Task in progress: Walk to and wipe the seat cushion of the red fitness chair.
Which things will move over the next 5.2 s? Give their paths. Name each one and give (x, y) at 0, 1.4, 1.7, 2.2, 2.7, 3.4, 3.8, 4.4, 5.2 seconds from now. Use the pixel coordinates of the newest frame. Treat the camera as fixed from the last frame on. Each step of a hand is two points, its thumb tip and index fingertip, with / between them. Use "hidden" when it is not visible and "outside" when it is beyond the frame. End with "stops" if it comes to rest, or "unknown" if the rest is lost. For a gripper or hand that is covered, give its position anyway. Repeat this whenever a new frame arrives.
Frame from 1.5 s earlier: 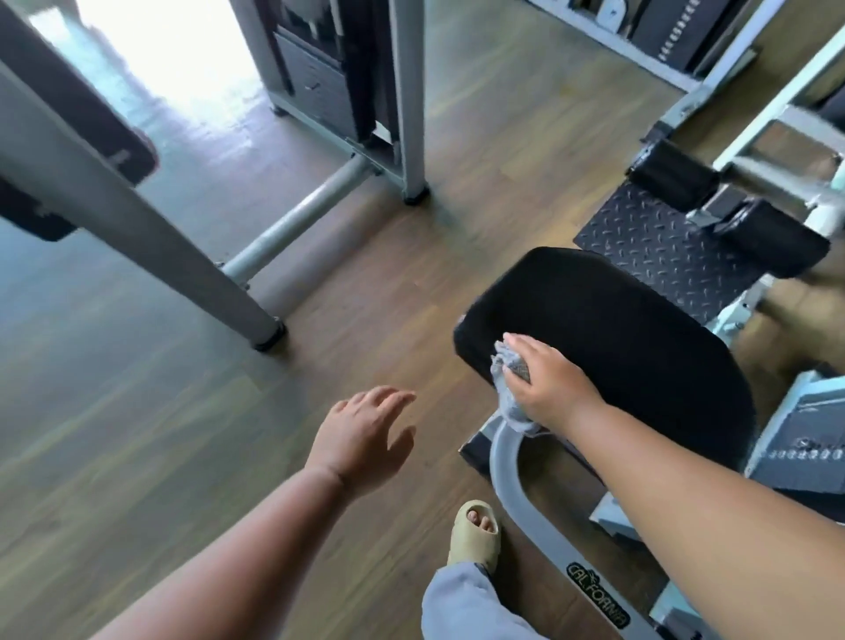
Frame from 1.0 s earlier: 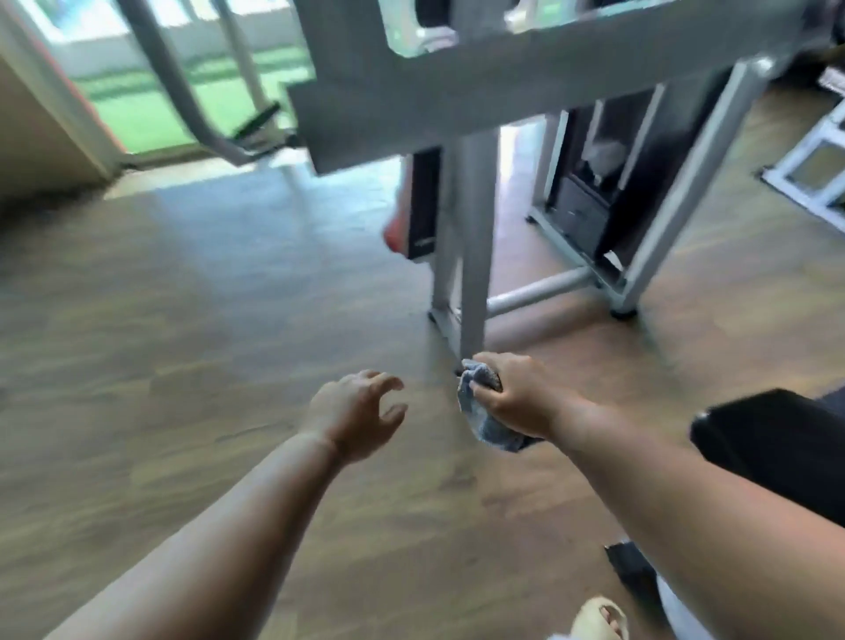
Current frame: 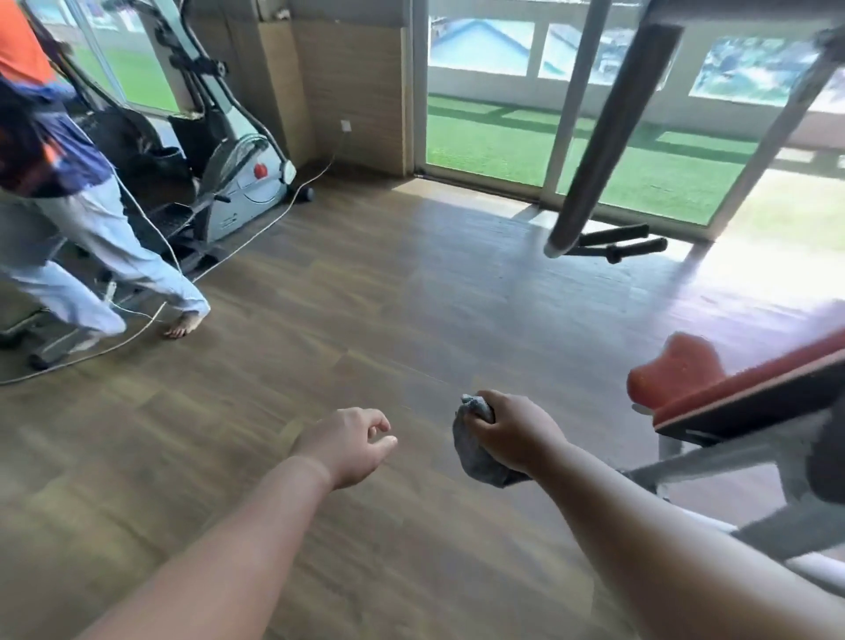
gray cleaning cloth: (483, 446) (451, 180) (502, 166) (618, 183) (671, 201) (657, 249) (657, 329) (670, 380) (672, 384)
left hand: (393, 432)/(386, 427) (409, 172)/(408, 176) (469, 150)/(468, 155) (602, 161)/(603, 166) (680, 176)/(684, 184) (713, 238)/(713, 247) (720, 322)/(727, 332) (717, 357)/(723, 367) (716, 356)/(724, 368)
right hand: (466, 407)/(475, 414) (449, 163)/(454, 172) (501, 152)/(506, 163) (626, 168)/(629, 181) (687, 189)/(692, 204) (678, 248)/(676, 260) (670, 336)/(661, 343) (683, 379)/(681, 401) (693, 389)/(698, 414)

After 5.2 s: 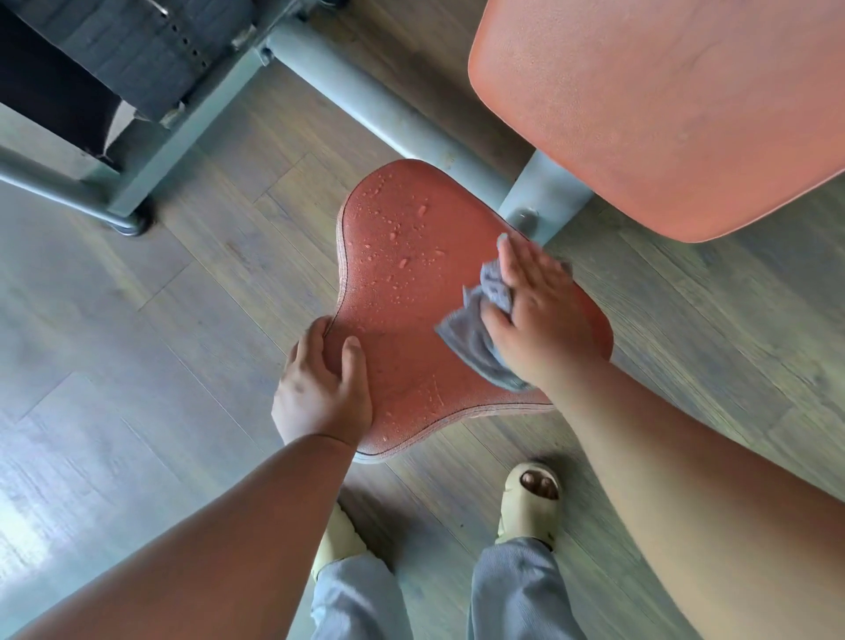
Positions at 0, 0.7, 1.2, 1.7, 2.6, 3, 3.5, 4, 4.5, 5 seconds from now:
gray cleaning cloth: (499, 325) (397, 263) (377, 233) (366, 256) (367, 242) (503, 349) (398, 397) (368, 421) (502, 322) (519, 354)
left hand: (347, 340)/(327, 313) (350, 341)/(329, 311) (350, 340)/(329, 309) (351, 341)/(328, 310) (347, 344)/(328, 310) (346, 348)/(330, 312) (301, 343)/(331, 325) (313, 337)/(341, 337) (319, 345)/(323, 328) (321, 351)/(324, 325)
right hand: (480, 286)/(507, 234) (384, 242)/(403, 183) (369, 227)/(376, 173) (348, 251)/(337, 202) (351, 237)/(348, 180) (487, 331)/(509, 273) (392, 394)/(386, 328) (367, 428)/(382, 358) (499, 296)/(543, 264) (514, 317)/(539, 268)

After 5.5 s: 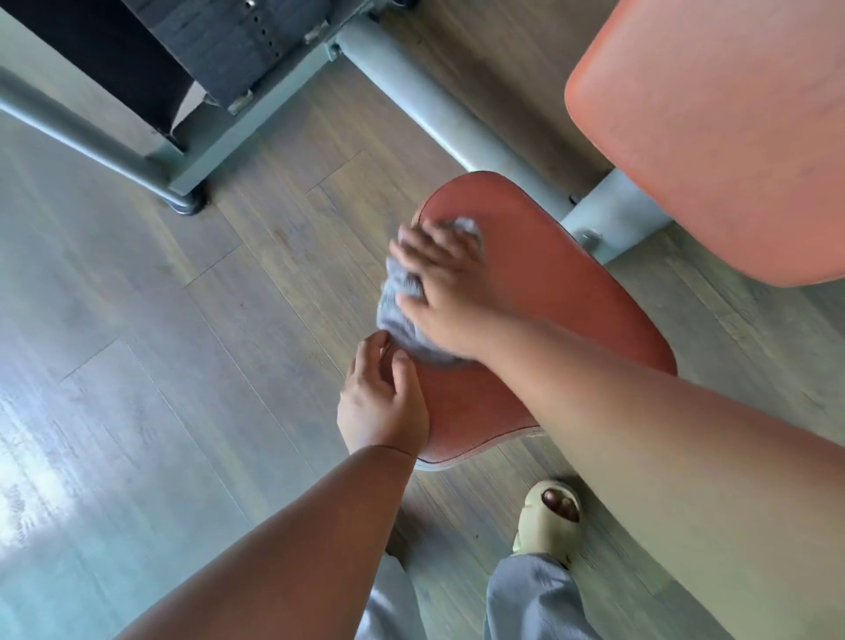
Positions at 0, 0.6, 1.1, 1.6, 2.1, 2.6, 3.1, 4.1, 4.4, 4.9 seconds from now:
gray cleaning cloth: (420, 293) (460, 307) (441, 303) (482, 235) (469, 189) (416, 319) (494, 416) (581, 402) (543, 293) (539, 320)
left hand: (393, 355)/(388, 327) (395, 354)/(392, 326) (396, 324)/(380, 304) (531, 272)/(527, 215) (520, 193)/(505, 179) (443, 348)/(414, 295) (513, 463)/(548, 421) (479, 319)/(460, 274) (477, 327)/(458, 276) (478, 331)/(455, 278)
right hand: (403, 290)/(398, 241) (460, 297)/(466, 241) (449, 266)/(473, 230) (560, 305)/(580, 264) (562, 309)/(577, 265) (560, 310)/(578, 264) (643, 314)/(619, 290) (609, 363)/(619, 325) (554, 241)/(579, 219) (529, 285)/(564, 239)

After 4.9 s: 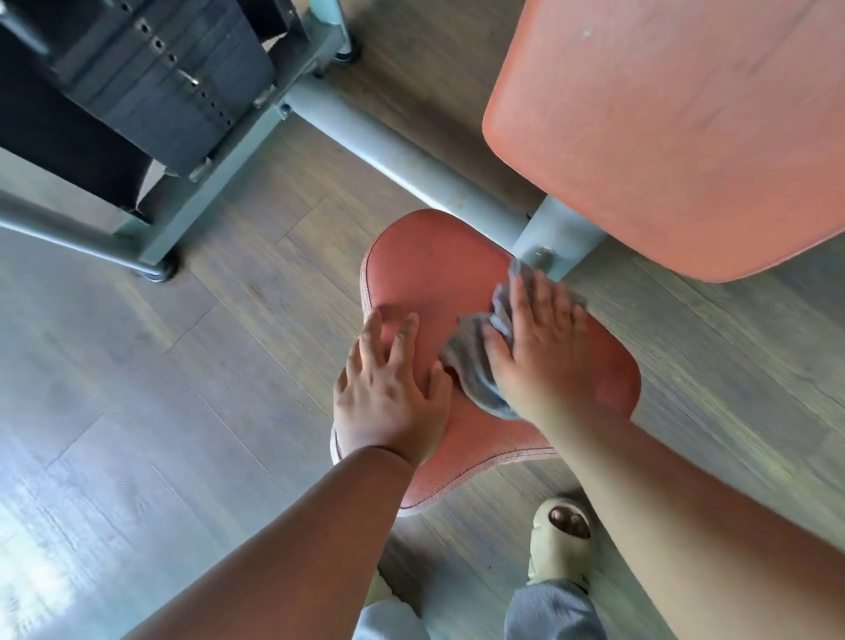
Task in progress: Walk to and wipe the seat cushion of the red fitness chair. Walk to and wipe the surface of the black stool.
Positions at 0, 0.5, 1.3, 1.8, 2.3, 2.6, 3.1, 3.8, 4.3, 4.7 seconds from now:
gray cleaning cloth: (496, 346) (518, 358) (554, 616) hidden hidden hidden hidden hidden hidden outside
left hand: (435, 366)/(407, 317) (435, 367)/(408, 321) (182, 471)/(256, 409) unknown
right hand: (480, 313)/(509, 264) (518, 354)/(521, 302) (590, 483)/(567, 464) unknown

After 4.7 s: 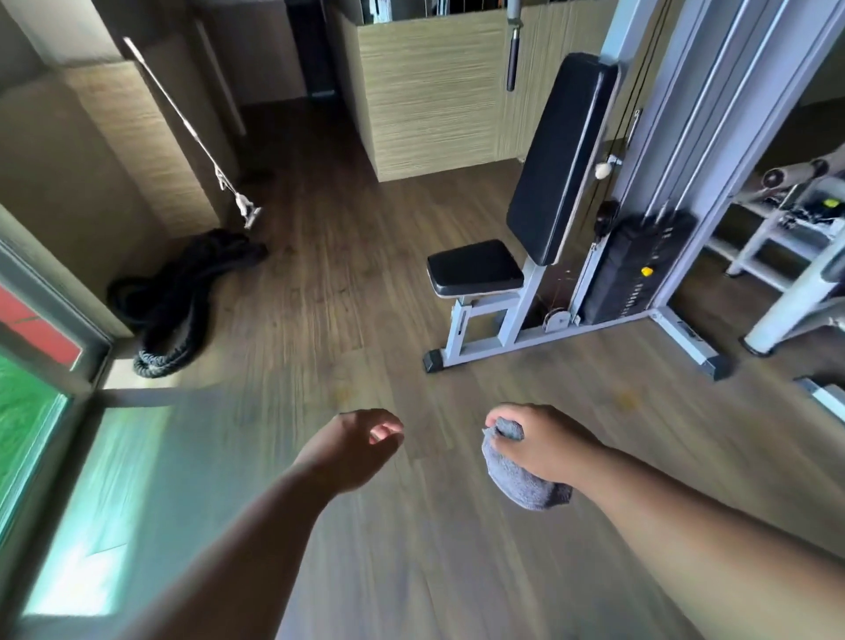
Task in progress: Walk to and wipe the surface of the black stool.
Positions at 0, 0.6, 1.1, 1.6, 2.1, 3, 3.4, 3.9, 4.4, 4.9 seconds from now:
gray cleaning cloth: (520, 468) (510, 293) (525, 247) (507, 258) (493, 260) (487, 254) (494, 260) (491, 264) (463, 248) (464, 254)
left hand: (401, 435)/(404, 429) (443, 270)/(447, 273) (462, 234)/(465, 233) (442, 254)/(429, 251) (446, 258)/(431, 252) (447, 256)/(431, 251) (447, 256)/(431, 251) (447, 257)/(431, 252) (441, 253)/(430, 251) (482, 252)/(477, 243)
right hand: (492, 435)/(490, 425) (500, 274)/(501, 273) (514, 234)/(513, 235) (507, 246)/(509, 246) (488, 258)/(497, 251) (488, 249)/(495, 241) (493, 255)/(494, 248) (488, 260)/(487, 254) (477, 240)/(470, 237) (499, 251)/(500, 245)

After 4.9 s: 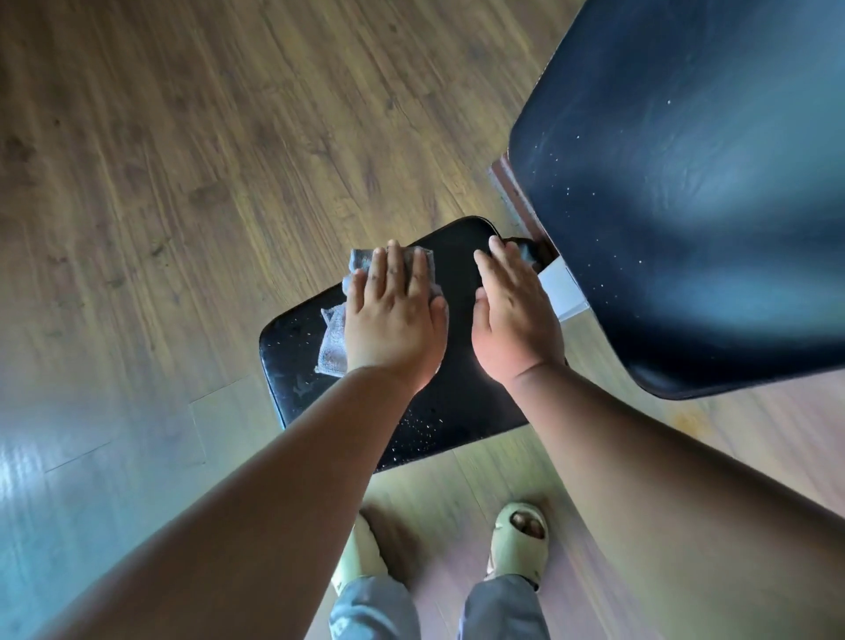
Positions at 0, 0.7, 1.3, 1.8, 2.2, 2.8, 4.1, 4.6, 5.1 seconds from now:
gray cleaning cloth: (376, 310) (310, 348) (382, 285) (290, 338) (306, 336) (373, 328) (411, 429) (493, 427) (443, 308)
left hand: (434, 299)/(416, 253) (346, 342)/(321, 296) (441, 265)/(420, 233) (326, 284)/(309, 295) (353, 315)/(322, 281) (433, 341)/(415, 284) (475, 447)/(457, 396) (446, 394)/(446, 355) (348, 383)/(319, 349)
right hand: (489, 289)/(487, 250) (461, 298)/(478, 248) (468, 296)/(479, 250) (467, 295)/(480, 248) (469, 296)/(479, 248) (470, 293)/(480, 245) (472, 290)/(476, 242) (505, 358)/(501, 318) (414, 313)/(431, 261)

